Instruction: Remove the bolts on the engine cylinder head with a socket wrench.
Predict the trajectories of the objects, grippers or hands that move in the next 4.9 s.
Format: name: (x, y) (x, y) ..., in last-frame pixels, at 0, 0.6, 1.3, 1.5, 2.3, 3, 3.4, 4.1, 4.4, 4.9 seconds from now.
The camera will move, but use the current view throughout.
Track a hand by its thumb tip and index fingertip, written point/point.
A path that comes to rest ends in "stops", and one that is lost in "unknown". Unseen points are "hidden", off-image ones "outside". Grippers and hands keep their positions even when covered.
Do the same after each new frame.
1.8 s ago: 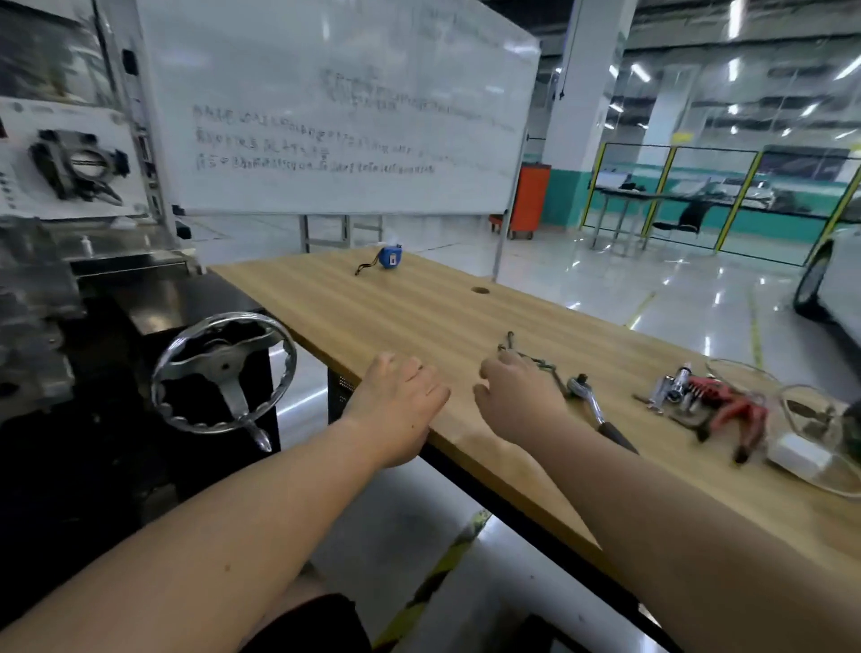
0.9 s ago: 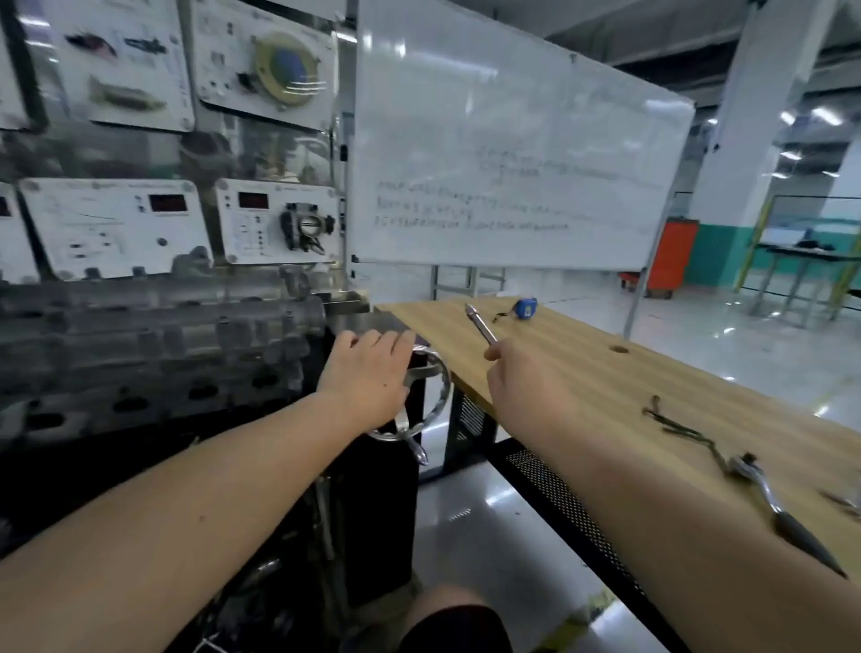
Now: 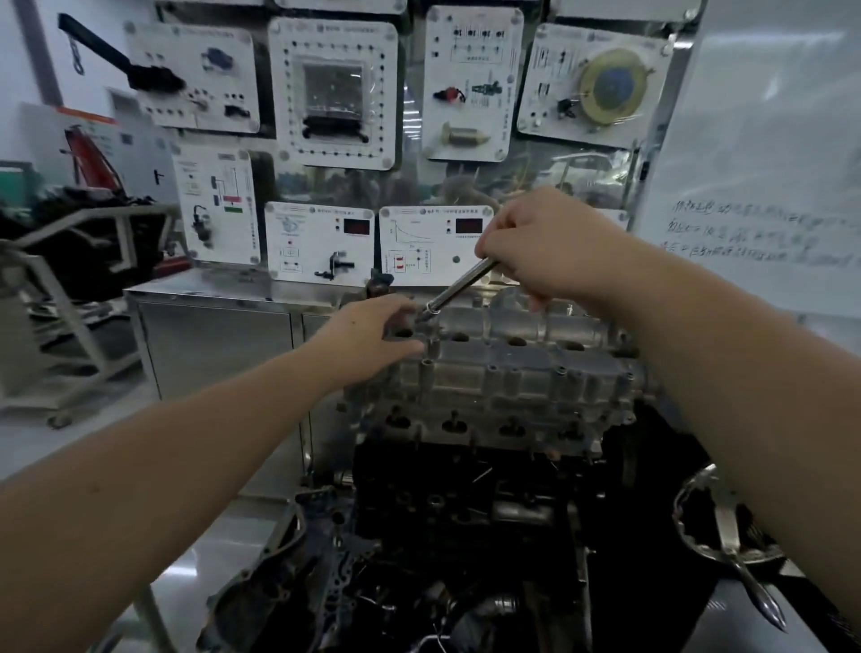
steel socket wrench extension bar: (464, 283) (479, 238) (590, 267) (598, 273) (589, 278) (588, 278) (587, 280) (578, 292) (574, 288) (578, 285)
left hand: (425, 343)/(420, 315) (464, 300)/(450, 326) (577, 324)/(549, 352) (584, 331)/(554, 358) (576, 333)/(545, 359) (577, 333)/(542, 358) (579, 336)/(553, 359) (585, 336)/(571, 356) (577, 338)/(569, 354) (579, 332)/(578, 347)
right hand: (486, 243)/(498, 261) (487, 136)/(474, 169) (603, 188)/(596, 219) (612, 198)/(607, 227) (602, 207)/(599, 237) (600, 207)/(600, 240) (593, 213)/(590, 241) (593, 221)/(588, 231) (596, 216)/(559, 224) (593, 205)/(557, 223)

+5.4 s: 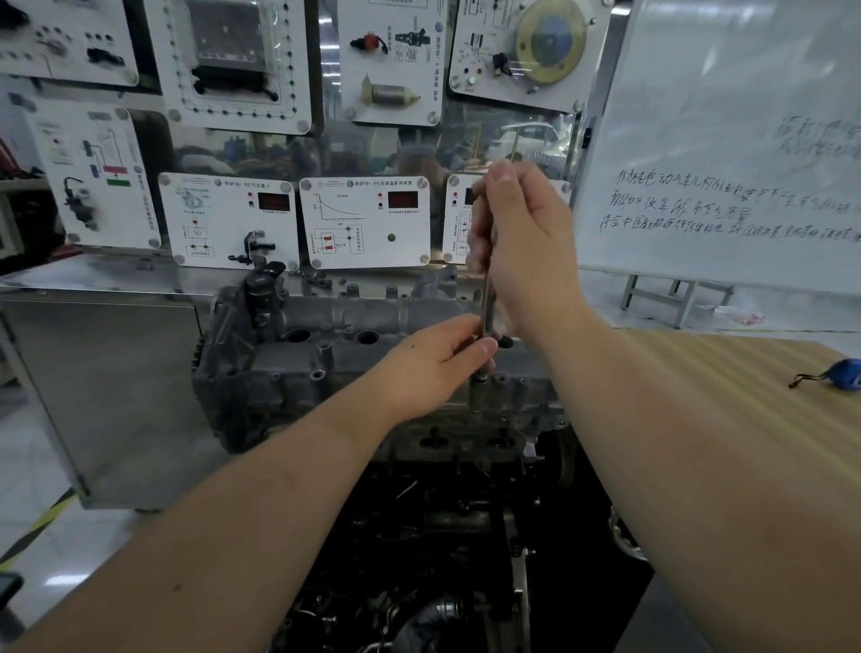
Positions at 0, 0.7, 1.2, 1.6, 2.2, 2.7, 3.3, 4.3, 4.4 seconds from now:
steel socket wrench extension bar: (488, 280) (490, 271) (495, 272) (492, 283) (490, 275) (498, 267) (503, 272) stops
right hand: (498, 166)/(476, 197) (501, 163)/(459, 195) (509, 161)/(475, 199) (511, 180)/(500, 201) (483, 164)/(491, 220) (487, 181)/(509, 211) (513, 170)/(498, 207) (517, 183)/(517, 212) (512, 186)/(514, 214)

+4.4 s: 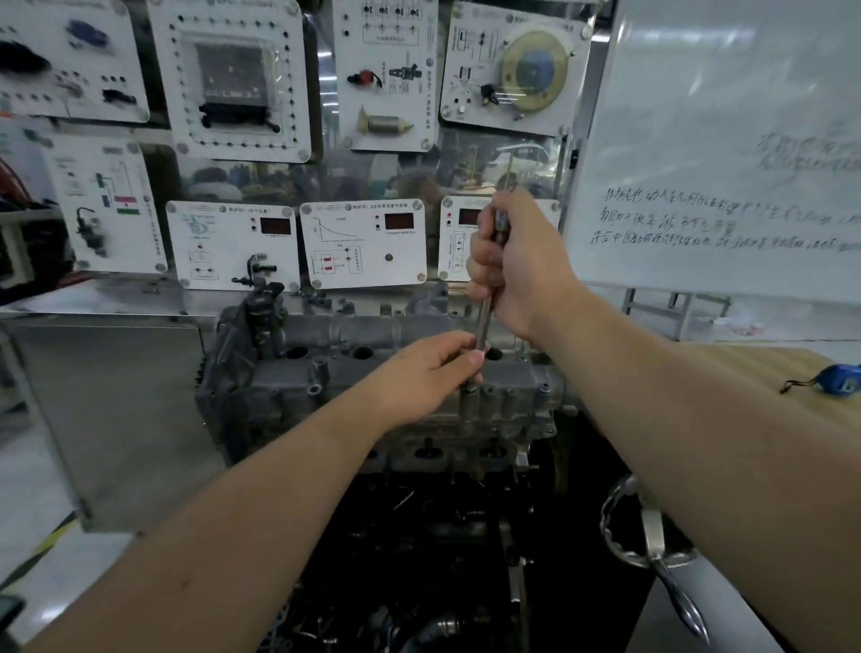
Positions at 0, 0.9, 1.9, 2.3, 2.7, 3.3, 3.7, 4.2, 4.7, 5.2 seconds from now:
steel socket wrench extension bar: (490, 288) (469, 282) (466, 284) (477, 287) (480, 285) (480, 285) (478, 295) (482, 280) (483, 284) (476, 284)
left hand: (486, 349)/(490, 360) (480, 346)/(488, 357) (495, 347)/(482, 342) (481, 346)/(483, 361) (481, 348)/(498, 338) (481, 346)/(495, 349) (492, 350)/(493, 346) (492, 345)/(467, 358) (478, 345)/(483, 358) (477, 348)/(491, 347)
right hand: (491, 208)/(492, 233) (472, 182)/(438, 218) (460, 208)/(445, 224) (483, 184)/(459, 217) (484, 183)/(481, 224) (488, 181)/(472, 217) (487, 193)/(475, 224) (481, 195)/(458, 219) (485, 185)/(479, 229) (465, 194)/(472, 223)

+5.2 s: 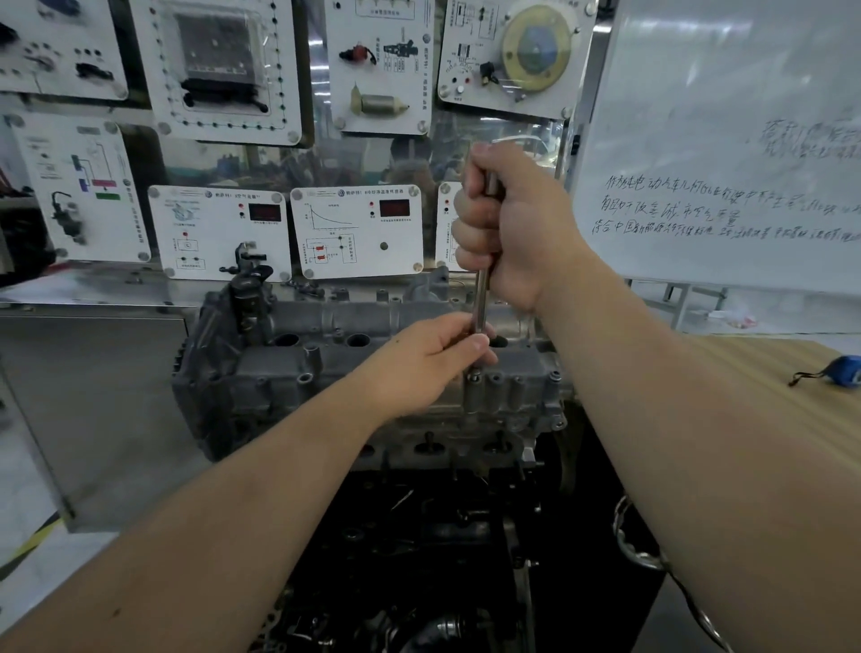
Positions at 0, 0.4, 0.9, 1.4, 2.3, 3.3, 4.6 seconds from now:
steel socket wrench extension bar: (483, 264) (482, 270) (471, 294) (481, 268) (490, 264) (482, 264) (493, 260)
left hand: (483, 335)/(498, 335) (494, 335)/(490, 346) (498, 327)/(480, 341) (491, 330)/(491, 340) (501, 332)/(493, 341) (484, 336)/(499, 341) (487, 335)/(494, 342)
right hand: (472, 161)/(481, 191) (476, 181)/(476, 193) (473, 164)/(446, 194) (476, 183)/(467, 196) (494, 173)/(493, 189) (473, 162)/(485, 205) (500, 157)/(497, 206)

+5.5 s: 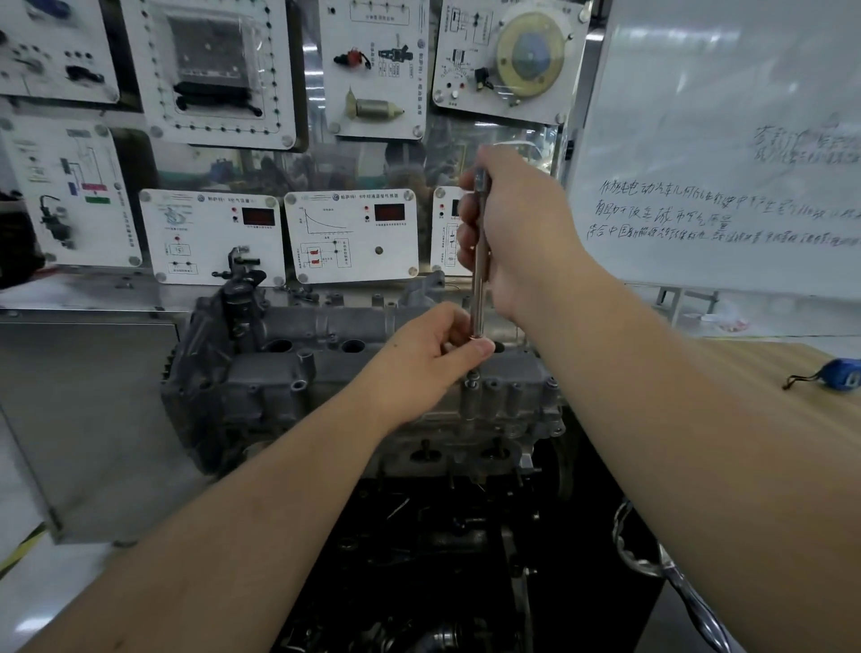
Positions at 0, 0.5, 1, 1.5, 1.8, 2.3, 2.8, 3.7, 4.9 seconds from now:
right hand: (478, 164)/(465, 191) (476, 164)/(463, 188) (506, 151)/(477, 206) (489, 153)/(476, 192) (477, 166)/(485, 190) (476, 175)/(473, 192) (482, 174)/(462, 187) (482, 165)/(468, 193) (489, 156)/(462, 188)

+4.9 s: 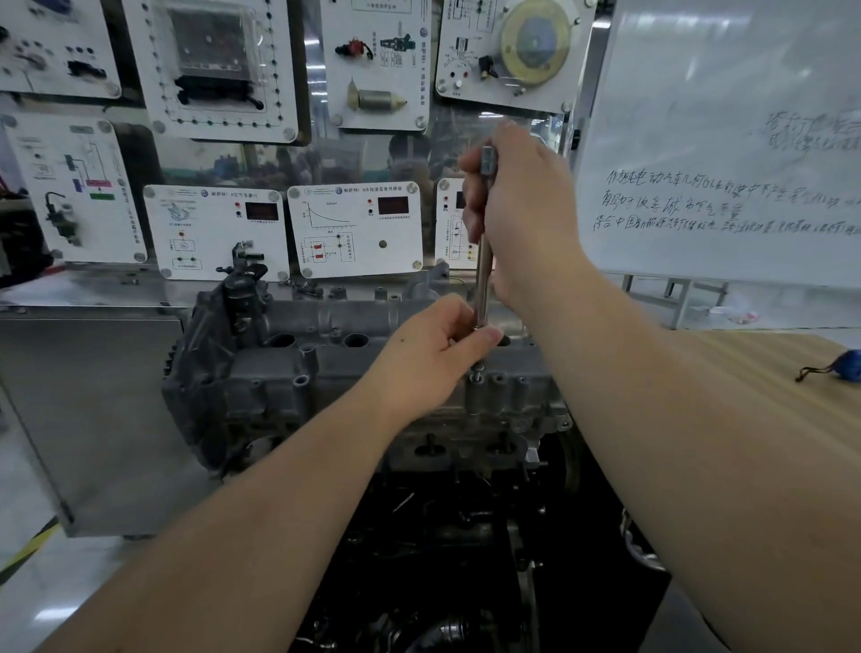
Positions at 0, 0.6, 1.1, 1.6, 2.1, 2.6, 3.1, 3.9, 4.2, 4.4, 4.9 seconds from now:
left hand: (496, 324)/(483, 338) (497, 323)/(480, 338) (490, 320)/(498, 335) (488, 322)/(498, 337) (490, 328)/(501, 332) (490, 324)/(504, 322) (503, 333)/(504, 327) (491, 321)/(506, 319) (498, 318)/(493, 327) (500, 327)/(500, 326) (497, 324)/(490, 335)
right hand: (494, 141)/(466, 175) (471, 151)/(463, 176) (481, 136)/(468, 172) (494, 145)/(480, 180) (459, 149)/(477, 185) (470, 141)/(494, 187) (478, 144)/(499, 189) (466, 137)/(496, 175) (494, 136)/(483, 174) (478, 145)/(493, 184) (494, 151)/(484, 167)

